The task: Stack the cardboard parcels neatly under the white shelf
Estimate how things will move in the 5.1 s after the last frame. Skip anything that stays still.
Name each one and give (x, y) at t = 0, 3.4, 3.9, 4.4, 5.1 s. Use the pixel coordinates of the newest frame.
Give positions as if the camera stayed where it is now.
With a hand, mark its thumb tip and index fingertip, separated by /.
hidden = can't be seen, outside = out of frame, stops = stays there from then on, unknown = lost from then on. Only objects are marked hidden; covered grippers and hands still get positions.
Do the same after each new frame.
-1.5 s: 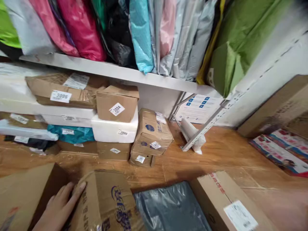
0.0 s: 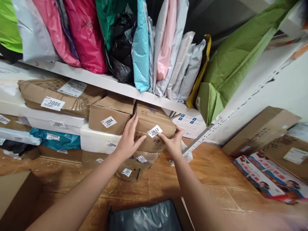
flat cardboard box with red-lettered tape: (185, 215) (171, 213) (163, 167) (167, 169) (163, 179)
left hand: (144, 135)/(138, 115) (159, 139)/(154, 121) (162, 139)/(158, 123) (157, 136)/(156, 120) (103, 202)/(121, 189)
right hand: (159, 134)/(175, 127) (199, 222)/(201, 229) (171, 180)/(177, 189) (167, 161)/(173, 156) (161, 145)/(169, 139)

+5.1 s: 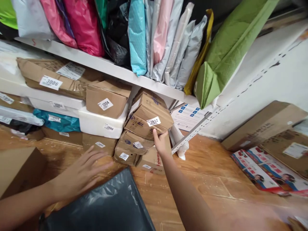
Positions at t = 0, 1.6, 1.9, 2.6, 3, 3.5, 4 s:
large cardboard box with red-edged shipping label: (19, 172) (19, 172) (105, 184) (189, 195) (168, 145) (174, 141) (175, 143)

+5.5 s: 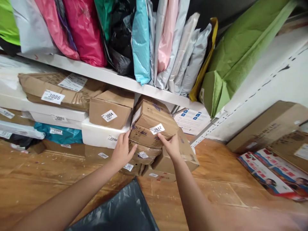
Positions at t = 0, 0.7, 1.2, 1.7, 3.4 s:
dark grey plastic mailer bag: (118, 212) (118, 212) (118, 212) (118, 212) outside
narrow cardboard box, label 3001: (131, 168) (131, 167) (132, 168) (133, 169) (129, 177)
left hand: (135, 143)/(130, 129) (122, 160)/(122, 161) (135, 147)/(136, 140) (156, 137)/(166, 125) (106, 225)/(106, 215)
right hand: (159, 134)/(168, 127) (134, 175)/(137, 170) unknown

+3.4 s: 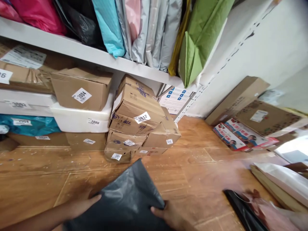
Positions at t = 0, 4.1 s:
dark grey plastic mailer bag: (123, 202) (192, 181)
left hand: (99, 194)/(99, 188) (137, 143)/(140, 143)

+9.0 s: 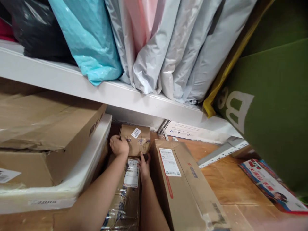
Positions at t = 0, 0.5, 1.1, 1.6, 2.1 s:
left hand: (121, 138)/(122, 136) (120, 128)/(121, 126) (120, 130)/(121, 128) (117, 131)/(118, 130) (118, 133)/(121, 132)
right hand: (140, 151)/(143, 151) (148, 138)/(150, 136) (152, 134)/(150, 134) (151, 135)/(150, 137) (154, 143)/(152, 145)

